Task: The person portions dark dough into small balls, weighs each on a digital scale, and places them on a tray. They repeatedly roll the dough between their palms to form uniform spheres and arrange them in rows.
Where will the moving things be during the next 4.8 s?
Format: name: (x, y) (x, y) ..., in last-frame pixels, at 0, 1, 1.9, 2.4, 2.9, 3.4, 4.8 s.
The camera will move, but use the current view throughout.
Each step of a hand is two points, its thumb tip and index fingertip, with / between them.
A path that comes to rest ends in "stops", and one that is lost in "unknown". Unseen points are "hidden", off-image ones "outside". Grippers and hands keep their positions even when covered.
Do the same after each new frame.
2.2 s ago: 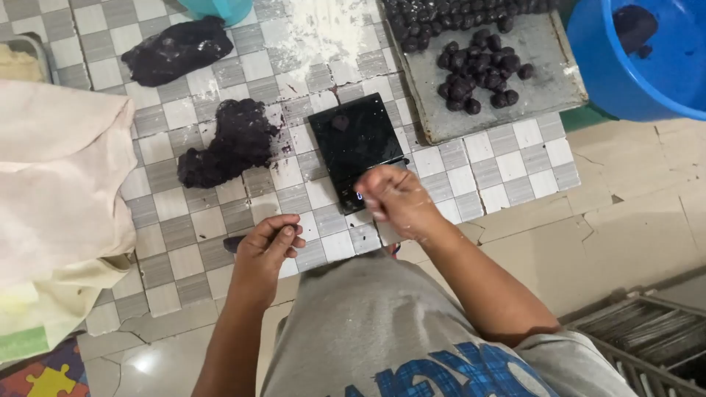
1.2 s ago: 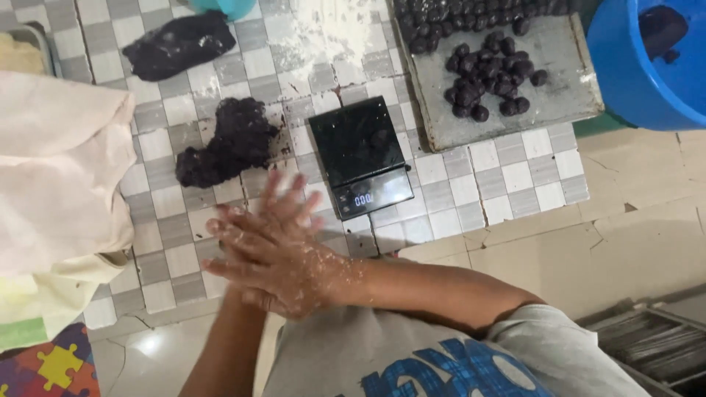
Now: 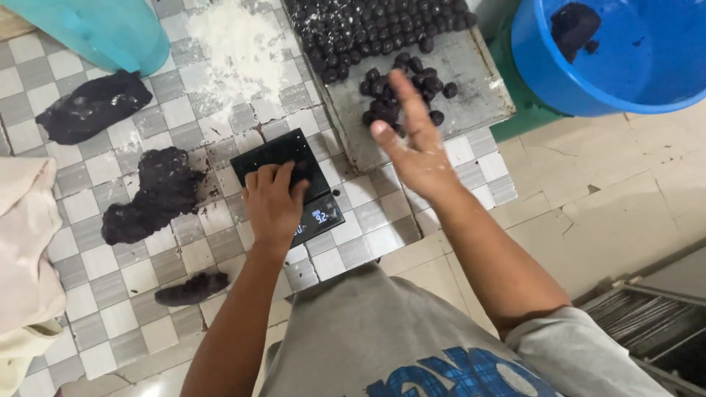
dark dough ball: (300, 172) (395, 201) (459, 80) (478, 33) (481, 28) (480, 23) outside
left hand: (305, 183)/(290, 165) (283, 229)/(346, 153) (296, 250)/(306, 271) (442, 104)/(433, 76) (435, 52)/(429, 35) (469, 28)/(463, 23) outside
right hand: (371, 124)/(392, 72) (427, 144)/(398, 94) (450, 89)/(454, 78) (469, 45)/(480, 27) (472, 33)/(474, 27) (477, 35)/(480, 11) outside

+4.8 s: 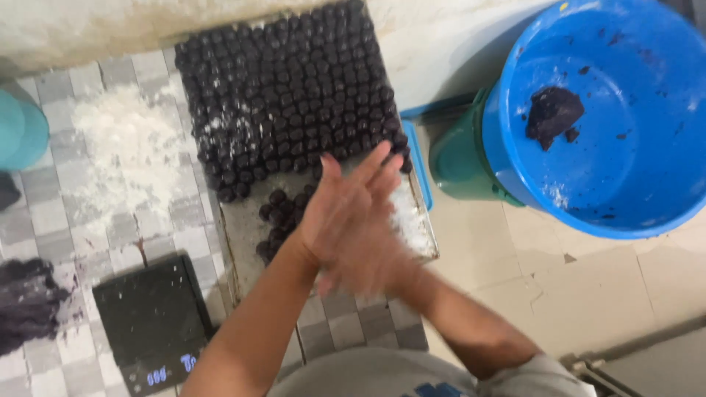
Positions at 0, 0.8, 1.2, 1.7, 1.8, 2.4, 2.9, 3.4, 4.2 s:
dark dough ball: hidden (316, 172) (320, 171) (344, 163) (352, 161) (363, 153) hidden hidden hidden
left hand: (325, 155)/(387, 148) (319, 187)/(307, 170) (323, 191)/(311, 168) (349, 172)/(341, 159) (354, 171)/(348, 157) (363, 162)/(362, 137) (311, 183)/(308, 162) (313, 196)/(317, 188) (350, 189)/(351, 170)
right hand: (349, 223)/(362, 159) (382, 174)/(393, 165) (350, 207)/(333, 196) (369, 174)/(370, 161) (368, 168)/(373, 159) (369, 182)/(376, 172) (368, 178)/(370, 148) (329, 229)/(325, 213) (359, 177)/(359, 146)

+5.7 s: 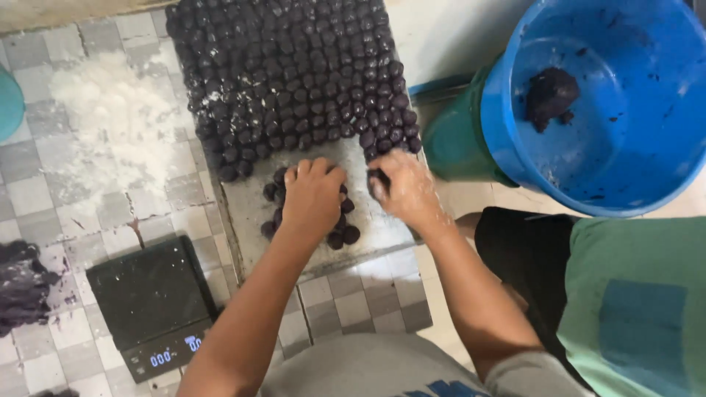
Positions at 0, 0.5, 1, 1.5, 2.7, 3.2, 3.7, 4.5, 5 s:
dark dough ball: (377, 176) (366, 165) (358, 159) hidden hidden hidden hidden hidden hidden
dark dough ball: hidden hidden hidden hidden hidden hidden (288, 177) (279, 166) (317, 151)
left hand: (337, 199)/(338, 183) (347, 160)/(340, 150) (345, 150)/(346, 127) (295, 185)/(307, 176) (335, 155)/(330, 134) (286, 187)/(272, 174) (294, 192)/(282, 167) (297, 165)/(289, 157) (316, 163)/(307, 146)
right hand: (372, 182)/(371, 167) (368, 171)/(364, 157) (351, 168)/(363, 158) (327, 195)/(321, 175) (341, 186)/(342, 166) (323, 162)/(330, 142) (331, 175)/(319, 142) (338, 187)/(336, 163) (339, 200)/(339, 172)

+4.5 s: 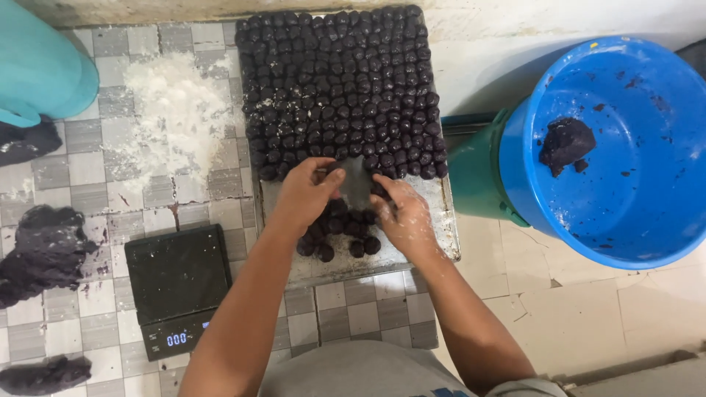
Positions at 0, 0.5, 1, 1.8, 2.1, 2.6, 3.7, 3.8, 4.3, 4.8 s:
dark dough ball: (324, 171) (358, 163) hidden hidden hidden hidden hidden hidden hidden hidden
dark dough ball: hidden hidden hidden hidden hidden hidden hidden hidden (381, 213) (299, 246)
left hand: (342, 172)/(333, 165) (356, 174)/(348, 158) (338, 169)/(336, 147) (321, 201)/(319, 192) (318, 210)/(320, 194) (342, 178)/(335, 169) (335, 183)/(331, 148) (321, 187)/(317, 156) (319, 232)/(313, 202) (266, 239)/(333, 207)
right hand: (373, 198)/(374, 176) (370, 211)/(374, 185) (362, 188)/(365, 174) (363, 200)/(348, 169) (350, 219)/(336, 198) (371, 200)/(354, 182) (362, 195)/(371, 150) (378, 209)/(385, 166) (379, 225)/(376, 205) outside/(224, 341)

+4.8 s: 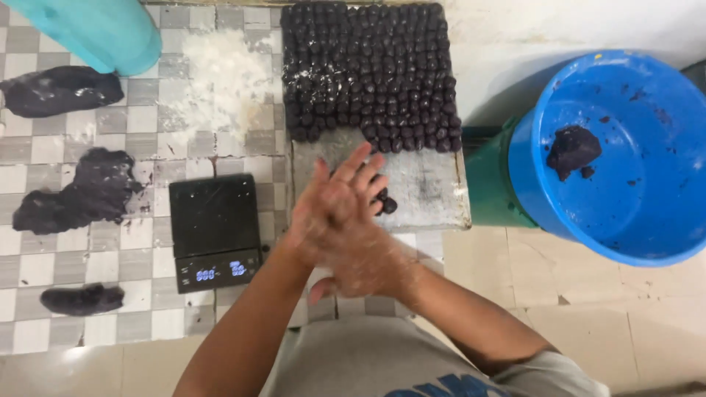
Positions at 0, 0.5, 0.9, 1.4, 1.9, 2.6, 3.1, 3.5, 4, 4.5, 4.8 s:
dark dough ball: (329, 190) (241, 213) (230, 213) (233, 210) (235, 206) (282, 204) (310, 172) (330, 149) (353, 123) hidden hidden
dark dough ball: hidden hidden (331, 221) hidden hidden (306, 207) (389, 166) (352, 144) hidden hidden hidden
left hand: (312, 154)/(368, 141) (220, 197)/(239, 187) (206, 200)/(230, 180) (259, 182)/(327, 174) (219, 192)/(228, 177) (275, 184)/(275, 177) (312, 147)/(312, 143) (342, 124)/(337, 116) (349, 129)/(344, 122) (343, 142)/(344, 127) (346, 168)/(345, 162)
right hand: (295, 307)/(274, 228) (328, 222)/(351, 200) (325, 228)/(331, 213) (271, 313)/(268, 223) (306, 225)/(293, 185) (301, 221)/(300, 188) (374, 164)/(382, 150) (358, 150)/(358, 140) (361, 146)/(371, 142) (356, 136)/(356, 121) (353, 142)/(352, 123)

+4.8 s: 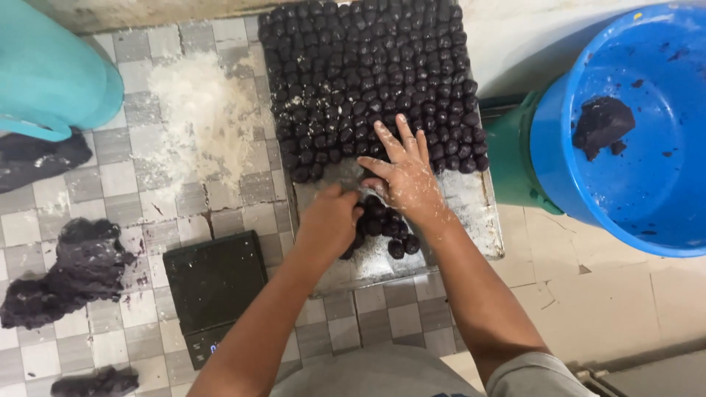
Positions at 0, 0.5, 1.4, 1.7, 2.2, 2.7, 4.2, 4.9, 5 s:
dark dough ball: hidden hidden (381, 232) (352, 246) (355, 184) (355, 181) hidden hidden hidden
dark dough ball: hidden hidden hidden hidden hidden hidden (322, 224) (304, 337) (295, 338)
left hand: (359, 213)/(357, 202) (360, 218)/(358, 203) (336, 239)/(331, 204) (326, 217)/(350, 211) (347, 176)/(338, 170) (351, 164)/(339, 158) (334, 226)/(319, 205) (271, 318)/(320, 293) (279, 326)/(307, 310)
right hand: (364, 183)/(361, 161) (368, 230)/(365, 208) (371, 246)/(374, 215) (373, 224)/(374, 193) (371, 197)/(377, 173) (361, 197)/(363, 175) (363, 211)/(370, 200) (262, 272)/(264, 207) (326, 222)/(334, 175)

